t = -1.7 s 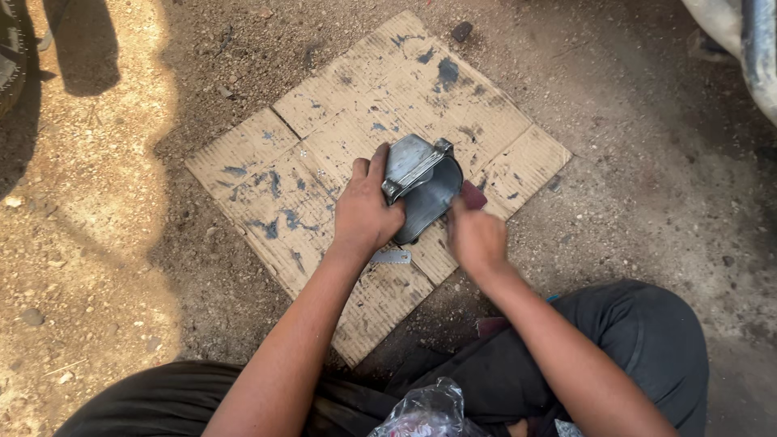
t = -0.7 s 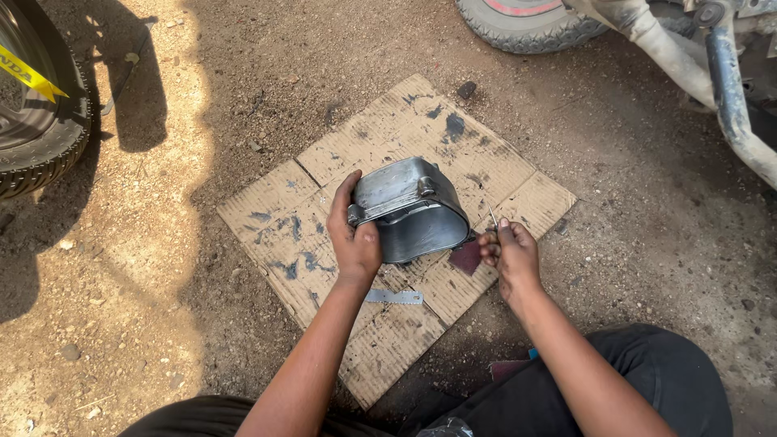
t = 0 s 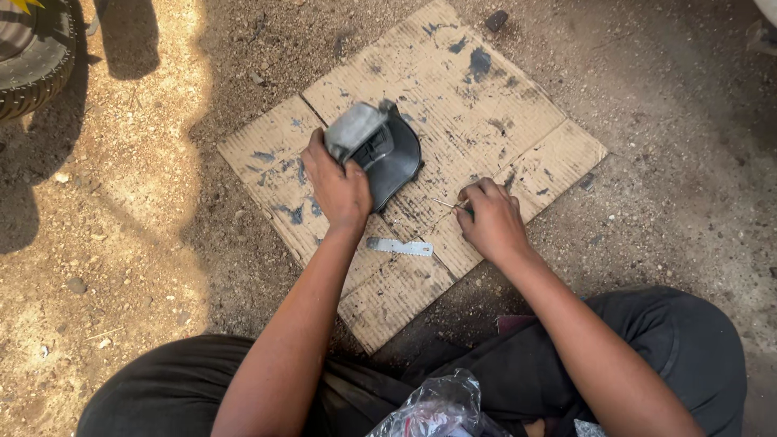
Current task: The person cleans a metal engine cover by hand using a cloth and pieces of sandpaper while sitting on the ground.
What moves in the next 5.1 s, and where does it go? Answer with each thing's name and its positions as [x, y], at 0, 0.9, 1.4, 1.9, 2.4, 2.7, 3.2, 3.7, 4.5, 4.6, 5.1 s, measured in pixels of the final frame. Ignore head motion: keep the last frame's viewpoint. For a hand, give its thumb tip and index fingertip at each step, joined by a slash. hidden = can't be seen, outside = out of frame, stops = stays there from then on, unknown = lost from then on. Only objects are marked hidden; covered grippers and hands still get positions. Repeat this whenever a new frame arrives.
metal engine cover: [374, 153] [374, 156] [383, 189] [369, 174] [373, 172] [374, 171] [383, 188] [346, 180] [400, 151] [397, 152] [424, 168]
grey cloth rag: hidden hidden [658, 380] [442, 174] [432, 185] [430, 180] [437, 225] [507, 173] stops
small green-handled screwdriver: [460, 206] [407, 249] [407, 249] [407, 249] [407, 249] [407, 249] [407, 249] [407, 249] [425, 234] [430, 236] [483, 174]
left hand: [347, 168]/[313, 127] [346, 169]/[318, 131] [374, 207]/[331, 169] [383, 202]/[319, 172] [382, 198]/[317, 168] [383, 205]/[320, 169] [371, 211]/[314, 187] [341, 216]/[283, 205] [363, 185]/[328, 147] [359, 183]/[327, 149] [396, 196]/[373, 162]
right hand: [455, 216]/[463, 200] [650, 397]/[634, 348] [681, 334]/[707, 296] [396, 196]/[388, 184] [411, 219]/[399, 209] [416, 201]/[404, 175] [456, 247]/[438, 221] [516, 232]/[505, 211] [441, 242]/[430, 220] [446, 238]/[443, 225] [491, 161]/[478, 168]

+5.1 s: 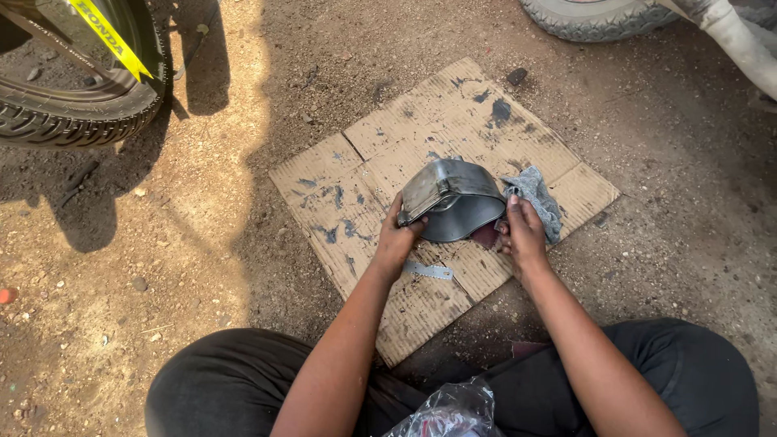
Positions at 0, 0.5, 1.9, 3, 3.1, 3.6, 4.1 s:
metal engine cover: [452, 200] [449, 205] [422, 229] [415, 217] stops
small green-handled screwdriver: [506, 209] [500, 210] [432, 268] [449, 226] [440, 235] [430, 248] hidden
left hand: [425, 224]/[407, 193] [438, 200]/[424, 158] [428, 213]/[411, 171] [423, 231]/[394, 174] [429, 222]/[392, 166] stops
right hand: [513, 197]/[502, 203] [501, 202]/[494, 204] [436, 278]/[433, 271] [471, 244]/[455, 230] [456, 250]/[450, 244] [437, 253]/[432, 256] [408, 271]/[409, 274]

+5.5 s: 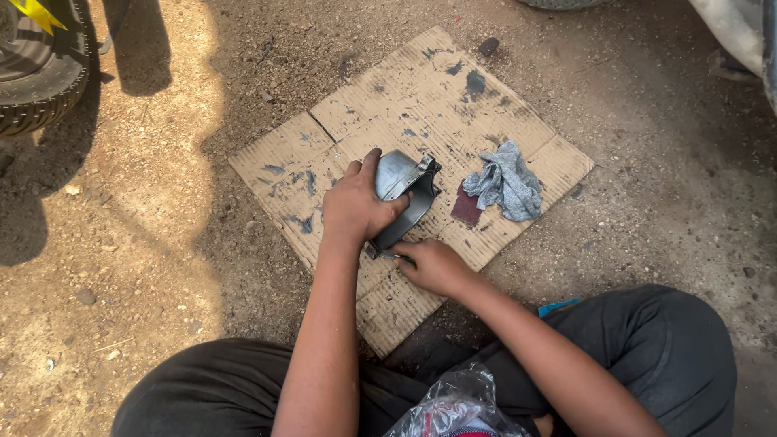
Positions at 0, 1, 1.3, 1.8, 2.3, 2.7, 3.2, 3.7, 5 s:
metal engine cover: [404, 197] [400, 195] [394, 192] [426, 193] [422, 189] [424, 189] [421, 189] [447, 189] [455, 207]
grey cloth rag: [505, 181] [505, 181] [505, 181] [505, 181] [505, 181] [517, 181] [520, 195] [424, 255] [434, 275]
small green-handled screwdriver: [396, 255] hidden hidden [487, 229] [469, 237] [454, 243] [437, 250] stops
left hand: [407, 201]/[373, 147] [404, 198]/[369, 150] [396, 194]/[360, 152] [391, 186]/[383, 158] [373, 182]/[382, 174] [375, 181]/[383, 176] [383, 182]/[387, 157] [410, 189]/[409, 165] [439, 205]/[421, 177]
right hand: [399, 263]/[390, 250] [403, 234]/[403, 234] [410, 227]/[408, 227] [493, 239]/[490, 227] [464, 245]/[463, 235] [471, 214]/[462, 207] [581, 155]/[586, 139] [430, 223]/[420, 212] [444, 252]/[445, 239]

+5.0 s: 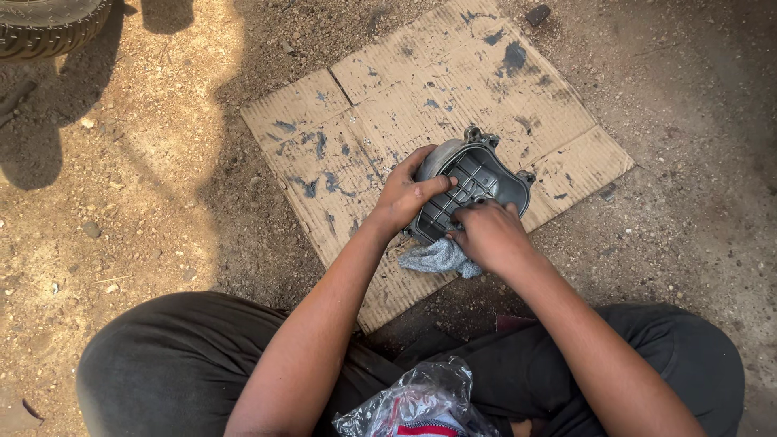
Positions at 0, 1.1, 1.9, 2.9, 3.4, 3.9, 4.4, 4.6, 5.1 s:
metal engine cover: [471, 188] [474, 179] [484, 188] [484, 184] [484, 172] [437, 123] [392, 118] [412, 135] [383, 131]
grey cloth rag: [439, 257] [430, 237] [443, 242] [441, 241] [458, 243] [546, 209] [606, 116] [544, 162] [544, 150]
maroon sandpaper piece with blue back: hidden hidden hidden hidden hidden hidden [579, 183] [566, 208] [562, 198]
left hand: [452, 184]/[440, 151] [436, 176]/[436, 146] [448, 180]/[435, 161] [450, 176]/[440, 158] [451, 176]/[440, 148] [426, 167]/[402, 94] [378, 132]/[345, 81] [378, 143]/[351, 100] [355, 134]/[333, 119]
right hand: [452, 235]/[457, 221] [443, 203]/[448, 198] [447, 203]/[450, 197] [451, 203]/[460, 207] [435, 208]/[436, 199] [621, 141]/[610, 160] [670, 94]/[656, 97] [577, 134]/[579, 137] [554, 204]/[574, 211]

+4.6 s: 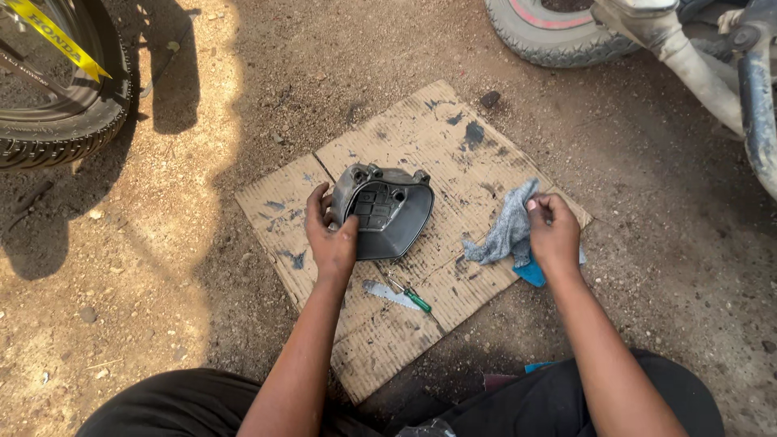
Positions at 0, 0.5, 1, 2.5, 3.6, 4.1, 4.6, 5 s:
metal engine cover: [381, 212] [356, 208] [376, 212] [407, 233] [410, 238] stops
grey cloth rag: [506, 228] [505, 218] [490, 209] [542, 145] [652, 164] [524, 254] stops
maroon sandpaper piece with blue back: [531, 271] [527, 261] [471, 199] stops
left hand: [350, 221]/[324, 185] [330, 212]/[310, 200] [348, 215]/[330, 194] [382, 223]/[368, 195] [383, 230]/[368, 200] [384, 229]/[368, 199] [392, 234]/[375, 199] [393, 238]/[379, 200]
right hand: [530, 203]/[532, 205] [520, 267]/[540, 272] [529, 204]/[534, 207] [677, 0]/[673, 12] [679, 25]/[683, 21] [449, 221]/[448, 211] [439, 207]/[444, 199] [442, 211]/[446, 200]

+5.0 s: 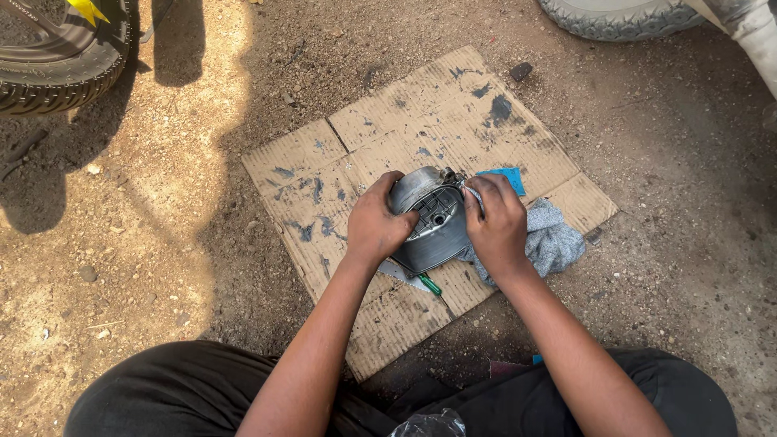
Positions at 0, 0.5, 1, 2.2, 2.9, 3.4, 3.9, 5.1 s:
metal engine cover: [429, 220] [428, 221] [432, 222] [436, 221] [434, 222] [438, 224] [440, 225] [387, 170]
grey cloth rag: [546, 240] [543, 241] [544, 241] [546, 246] [544, 245] [501, 260] [501, 261] [492, 247]
left hand: [411, 218]/[398, 176] [413, 221]/[398, 176] [413, 226]/[402, 177] [417, 228]/[406, 176] [418, 230]/[407, 178] [417, 229]/[409, 177] [417, 228]/[409, 177] [440, 199]/[439, 194]
right hand: [467, 193]/[472, 182] [468, 193]/[476, 192] [472, 198]/[477, 197] [476, 197]/[483, 194] [477, 201]/[483, 193] [495, 204]/[500, 188] [497, 204]/[498, 188] [470, 209]/[469, 203]

